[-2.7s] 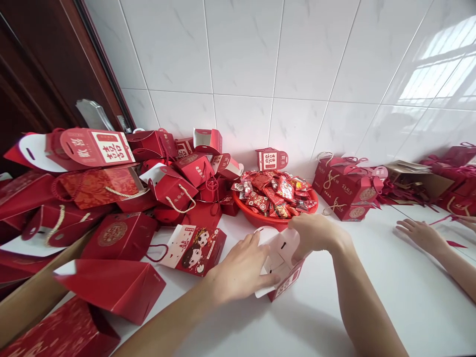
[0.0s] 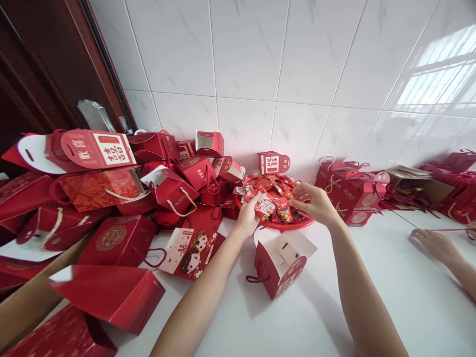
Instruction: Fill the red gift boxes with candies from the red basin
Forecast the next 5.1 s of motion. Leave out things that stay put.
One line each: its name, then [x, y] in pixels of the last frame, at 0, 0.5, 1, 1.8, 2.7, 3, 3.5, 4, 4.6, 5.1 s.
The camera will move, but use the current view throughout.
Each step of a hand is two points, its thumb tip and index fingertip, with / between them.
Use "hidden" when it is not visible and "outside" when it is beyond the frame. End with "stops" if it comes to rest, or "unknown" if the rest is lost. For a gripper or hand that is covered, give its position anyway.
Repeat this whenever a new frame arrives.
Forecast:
red gift box with rounded flap and cord handles: [280, 266] [280, 266] [280, 266] [280, 266] [281, 271] [280, 275] [277, 282] stops
handful of red wrapped candies: [264, 206] [265, 208] [267, 208] [279, 221] [278, 269] [278, 269] [273, 278] hidden hidden hidden
small red and gold wrapped candy: [295, 203] [285, 219] [282, 267] [282, 267] hidden hidden hidden hidden hidden hidden
left hand: [263, 192]/[263, 191] [265, 193]/[266, 191] [264, 193]/[265, 191] [291, 209]/[286, 207] [263, 260]/[260, 241] [258, 278]/[261, 251] [256, 284]/[267, 254] [264, 271]/[262, 240] [271, 274]/[264, 264] [279, 283]/[274, 267]
right hand: [288, 201]/[291, 198] [291, 211]/[287, 205] [299, 211]/[302, 205] [293, 205]/[288, 193] [288, 233]/[282, 233] [304, 249]/[308, 239] [292, 266]/[284, 262] [295, 291]/[284, 266] [287, 269]/[290, 256] [284, 265]/[291, 263]

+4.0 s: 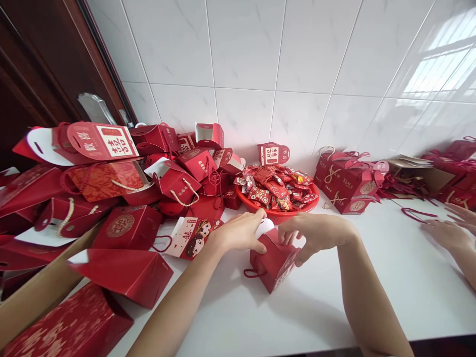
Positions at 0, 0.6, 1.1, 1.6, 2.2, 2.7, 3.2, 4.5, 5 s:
red gift box with rounded flap and cord handles: [274, 261] [274, 261] [277, 261] [275, 245] [277, 247] [281, 239] [283, 243] [370, 216] [368, 215]
left hand: [264, 254]/[262, 227] [271, 256]/[264, 247] [278, 264]/[274, 250] [273, 237]/[277, 220] [254, 226]/[267, 214] [273, 214]/[278, 205] [288, 234]/[301, 211] [300, 287]/[311, 290] [299, 286]/[311, 291]
right hand: [292, 270]/[283, 249] [286, 252]/[289, 241] [283, 248]/[290, 247] [291, 237]/[289, 234] [304, 220]/[302, 219] [293, 216]/[291, 213] [280, 220]/[282, 226] [383, 198]/[398, 203] unknown

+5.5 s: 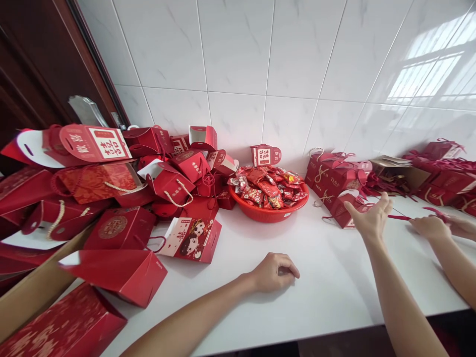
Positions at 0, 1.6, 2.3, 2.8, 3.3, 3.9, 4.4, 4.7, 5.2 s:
red and cream gift box with cartoon couple: [190, 239] [192, 251] [215, 244] [242, 236] [247, 240] [248, 241] [247, 238] [250, 237] [253, 236]
plain red gift box: [201, 208] [201, 208] [211, 209] [207, 245] [210, 236] [209, 230] [204, 219] stops
left hand: [290, 278]/[299, 281] [170, 228]/[174, 225] [196, 214]/[196, 209] [252, 209]/[250, 205] [237, 213]/[241, 204] [207, 225]/[201, 224] [225, 202]/[221, 203] [249, 213]/[245, 215] [254, 212]/[254, 215]

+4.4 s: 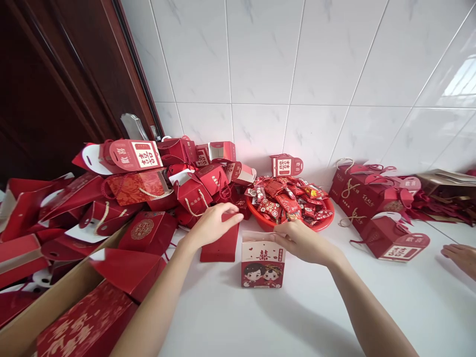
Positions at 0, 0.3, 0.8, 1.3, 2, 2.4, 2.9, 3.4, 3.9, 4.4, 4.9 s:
red and cream gift box with cartoon couple: [263, 262] [265, 261] [268, 259] [273, 255] [275, 259] stops
bunch of red and white wrapped candies: hidden hidden hidden hidden hidden hidden hidden [278, 202] [257, 197] [256, 193] [258, 185]
left hand: [242, 215]/[238, 215] [265, 231]/[262, 232] [271, 230]/[271, 233] [272, 226]/[274, 227] [271, 212]/[270, 216] [267, 206]/[272, 218] [268, 209]/[272, 218] [285, 211]/[285, 210] [267, 196]/[267, 196] [262, 194]/[259, 191] [263, 187]/[259, 183]
right hand: [272, 235]/[289, 244] [272, 232]/[293, 244] [324, 194]/[322, 196] [315, 203]/[308, 199] [304, 199]/[297, 201] [303, 204]/[295, 198] [309, 190]/[306, 193] [282, 194]/[283, 206] [285, 195]/[285, 205] [307, 192]/[303, 192] [299, 193]/[294, 193]

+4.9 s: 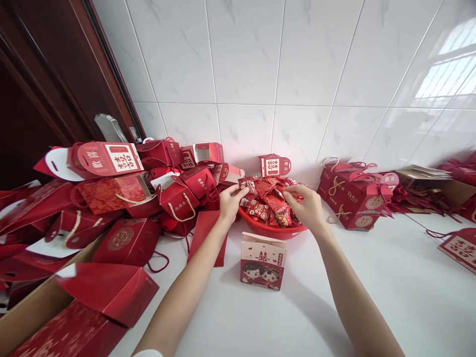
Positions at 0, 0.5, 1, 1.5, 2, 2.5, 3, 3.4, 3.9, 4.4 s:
bunch of red and white wrapped candies: [245, 186] [264, 192] [244, 193] [262, 198] [254, 208] [257, 205] [267, 199] [263, 194] [265, 193] [268, 193]
left hand: [250, 188]/[247, 184] [269, 194]/[268, 188] [250, 193]/[250, 191] [259, 206]/[271, 199] [255, 215]/[264, 202] [262, 212]/[265, 200] [268, 201]/[268, 198] [261, 193]/[257, 190] [261, 191]/[260, 197] [263, 194]/[262, 194]
right hand: [286, 192]/[281, 193] [272, 199]/[271, 192] [291, 191]/[291, 187] [270, 197]/[269, 193] [286, 192]/[291, 191] [274, 197]/[275, 197] [272, 201]/[271, 196] [271, 200]/[272, 197] [273, 198]/[275, 195] [273, 196]/[273, 194]

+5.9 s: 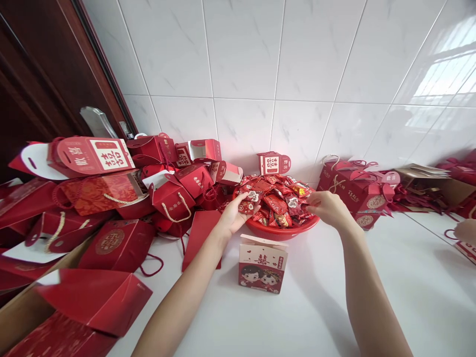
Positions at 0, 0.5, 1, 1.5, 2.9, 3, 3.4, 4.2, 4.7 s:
bunch of red and white wrapped candies: [249, 202] [250, 203] [251, 203] [251, 203] [252, 204] [252, 204] [254, 206] [258, 202] [261, 203]
left hand: [249, 193]/[250, 191] [249, 194]/[250, 191] [249, 194]/[251, 192] [249, 195]/[251, 191] [252, 195]/[251, 193] [252, 195]/[251, 193] [258, 197]/[255, 195] [266, 203]/[261, 195] [266, 202]/[260, 195]
right hand: [308, 208]/[305, 207] [300, 211]/[300, 218] [300, 218]/[290, 204] [296, 215]/[290, 207] [314, 202]/[305, 197] [306, 200]/[300, 195] [285, 205]/[279, 202] [271, 209]/[265, 204] [272, 206]/[270, 204]

